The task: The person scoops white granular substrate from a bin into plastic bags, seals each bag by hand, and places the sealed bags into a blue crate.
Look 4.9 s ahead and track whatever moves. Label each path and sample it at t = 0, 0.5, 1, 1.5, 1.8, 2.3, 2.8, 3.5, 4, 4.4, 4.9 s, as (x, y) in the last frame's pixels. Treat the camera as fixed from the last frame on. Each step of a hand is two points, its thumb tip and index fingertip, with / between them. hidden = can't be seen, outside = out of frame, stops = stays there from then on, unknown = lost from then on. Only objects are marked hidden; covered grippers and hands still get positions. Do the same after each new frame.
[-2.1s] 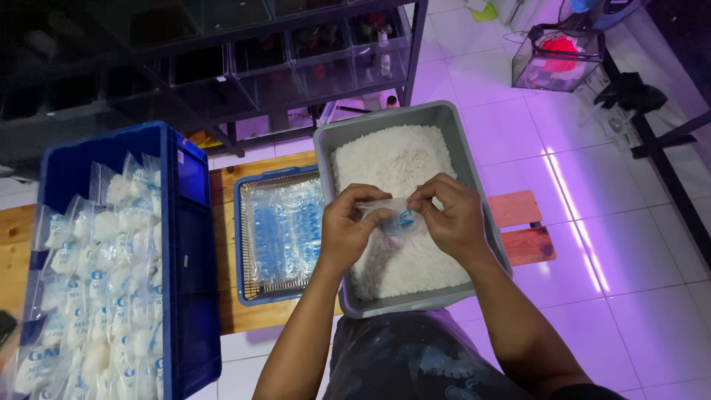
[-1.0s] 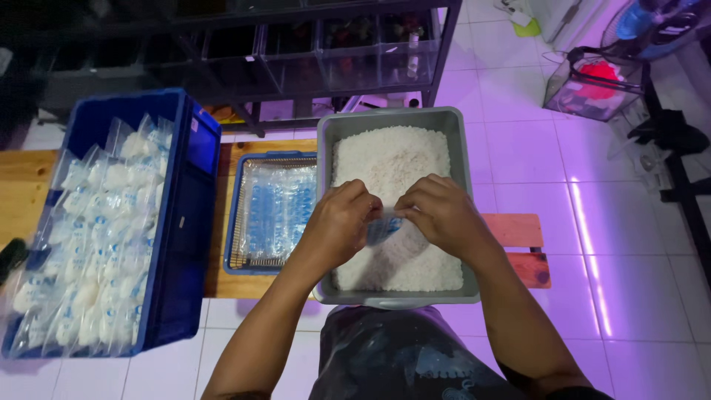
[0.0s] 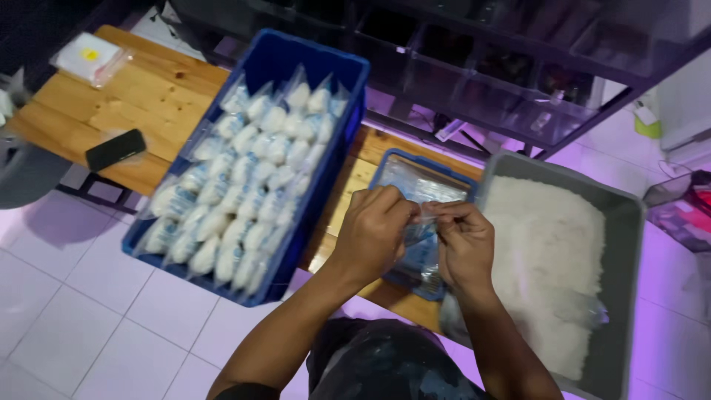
filled plastic bag with blue print: (420, 228) (321, 184) (297, 157) (268, 108) (257, 88) (241, 28) (262, 44) (284, 95) (279, 91) (278, 89) (284, 88)
left hand: (412, 217)/(414, 219) (302, 166)/(302, 169) (283, 143)/(285, 129) (248, 98)/(262, 98) (235, 73)/(248, 74) (223, 20)/(232, 19) (257, 46)/(258, 40) (283, 99)/(282, 98) (280, 93)/(282, 95) (281, 95)/(282, 98) (281, 88)/(277, 81)
right hand: (441, 213)/(438, 218) (349, 169)/(350, 174) (323, 138)/(324, 143) (285, 89)/(280, 86) (278, 68)/(271, 72) (257, 3)/(250, 12) (271, 18)/(266, 33) (283, 77)/(281, 81) (276, 72)/(276, 78) (274, 69)/(274, 72) (289, 67)/(288, 57)

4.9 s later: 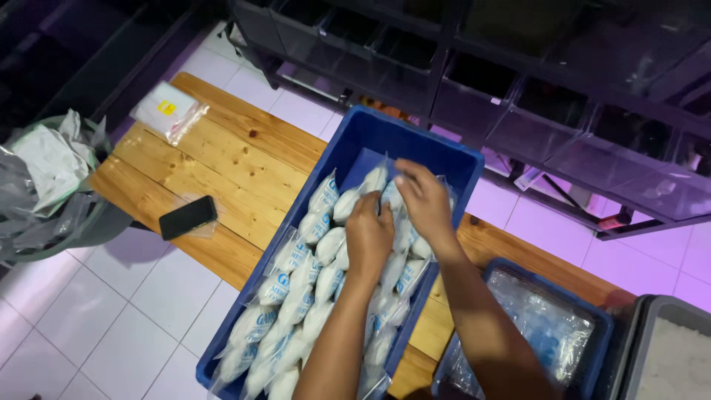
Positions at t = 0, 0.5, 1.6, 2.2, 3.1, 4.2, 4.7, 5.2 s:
left hand: (385, 203)/(380, 192) (404, 299)/(403, 283) outside outside/(593, 389) (537, 351)/(516, 321) outside outside outside
right hand: (398, 179)/(396, 164) (422, 302)/(415, 278) outside outside outside/(590, 376) outside outside outside

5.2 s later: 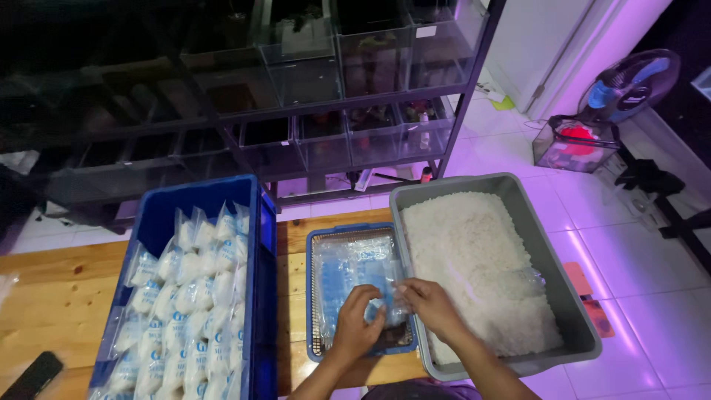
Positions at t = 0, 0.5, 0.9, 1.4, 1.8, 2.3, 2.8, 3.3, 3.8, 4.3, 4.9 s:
clear plastic bag with blue print: (383, 289) (409, 264) (452, 264) (462, 267) (444, 274) (465, 271) (486, 287) (472, 284) (460, 280) (477, 270) (492, 256)
clear plastic scoop cup: (522, 284) (522, 284) (522, 284) (522, 284) (522, 284) (522, 284) (510, 283) (502, 233) (477, 257) (489, 264) (529, 230)
left hand: (383, 305)/(383, 297) (431, 296)/(421, 292) (486, 296)/(480, 294) (486, 291)/(484, 286) (485, 295)/(483, 297) (485, 313)/(495, 257) (516, 291)/(475, 258) (498, 286)/(457, 254) (486, 282)/(444, 251) (501, 278)/(466, 244) (513, 270)/(488, 229)
right hand: (402, 287)/(391, 286) (427, 299)/(424, 296) (475, 301)/(487, 300) (487, 299)/(497, 293) (486, 294)/(482, 287) (489, 296)/(492, 283) (511, 287)/(521, 269) (511, 238)/(513, 218) (486, 262)/(475, 241) (502, 261)/(500, 247) (537, 231)/(546, 209)

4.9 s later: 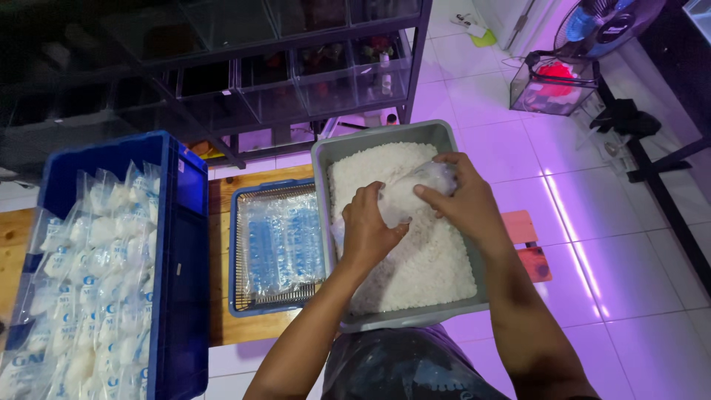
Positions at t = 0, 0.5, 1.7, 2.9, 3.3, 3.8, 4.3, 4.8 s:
clear plastic bag with blue print: (383, 213) (376, 210) (343, 227) (374, 218) (367, 227) (339, 233) (347, 229) (385, 218)
clear plastic scoop cup: (425, 184) (396, 194) (414, 219) (395, 203) (417, 174) (404, 178) (405, 206) (432, 176)
left hand: (404, 228)/(381, 185) (391, 220)/(368, 184) (362, 233)/(331, 202) (391, 230)/(370, 192) (379, 232)/(356, 197) (359, 241)/(328, 208) (366, 240)/(340, 206) (395, 234)/(378, 193)
right hand: (417, 187)/(435, 161) (387, 211)/(394, 172) (406, 230)/(414, 207) (387, 217)/(395, 185) (406, 185)/(435, 153) (403, 189)/(408, 159) (403, 211)/(408, 195) (413, 184)/(429, 157)

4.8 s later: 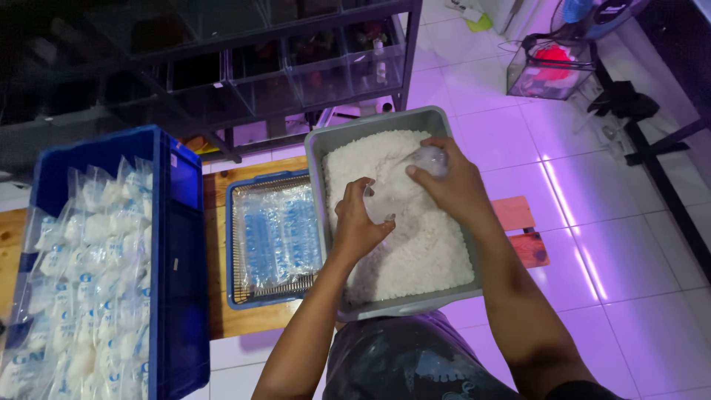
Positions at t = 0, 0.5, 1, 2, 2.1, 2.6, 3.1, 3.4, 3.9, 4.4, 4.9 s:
clear plastic bag with blue print: (379, 208) (372, 206) (351, 215) (366, 214) (374, 210) (378, 204) (360, 214) (339, 230) (330, 234) (367, 215) (379, 204)
clear plastic scoop cup: (424, 163) (387, 192) (424, 161) (416, 189) (426, 174) (394, 188) (409, 161) (403, 148) (379, 186) (414, 184) (407, 167)
left hand: (389, 223)/(372, 182) (388, 219)/(368, 183) (366, 228)/(341, 192) (379, 227)/(356, 190) (385, 226)/(365, 186) (392, 218)/(374, 182) (373, 227)/(353, 189) (356, 241)/(331, 209) (351, 245)/(320, 214) (377, 232)/(357, 193) (392, 222)/(374, 183)
right hand: (405, 172)/(422, 144) (381, 204)/(383, 168) (415, 171)/(431, 141) (414, 185)/(422, 174) (421, 175)/(427, 160) (390, 199)/(395, 160) (401, 174)/(418, 137) (398, 161)/(410, 129) (379, 202)/(373, 172) (409, 179)/(414, 169) (391, 177)/(407, 141)

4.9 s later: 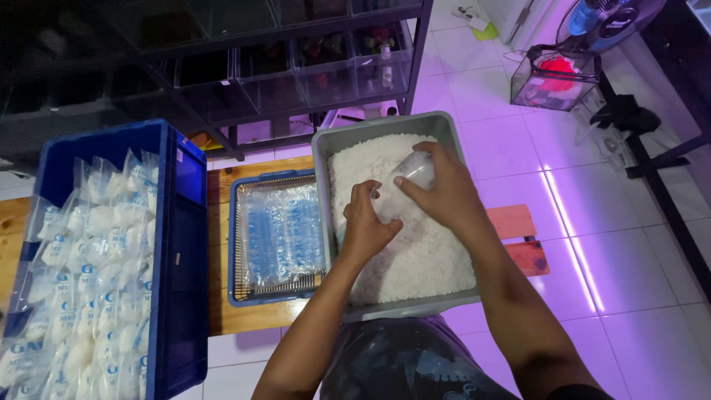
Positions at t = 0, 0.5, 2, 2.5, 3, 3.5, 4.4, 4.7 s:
clear plastic bag with blue print: (383, 207) (375, 209) (386, 205) (384, 204) (371, 206) (352, 210) (368, 205) (367, 206)
clear plastic scoop cup: (413, 171) (391, 192) (422, 161) (399, 188) (431, 184) (408, 213) (386, 183) (382, 192)
left hand: (396, 225)/(379, 186) (386, 226)/(369, 189) (393, 219)/(380, 181) (397, 214)/(381, 180) (383, 218)/(364, 185) (366, 220)/(344, 190) (383, 222)/(366, 183) (382, 221)/(364, 184)
right hand: (398, 180)/(414, 145) (387, 203)/(390, 166) (411, 173)/(428, 141) (401, 197)/(398, 162) (425, 196)/(436, 168) (400, 224)/(407, 203) (380, 197)/(384, 154) (379, 202)/(381, 165)

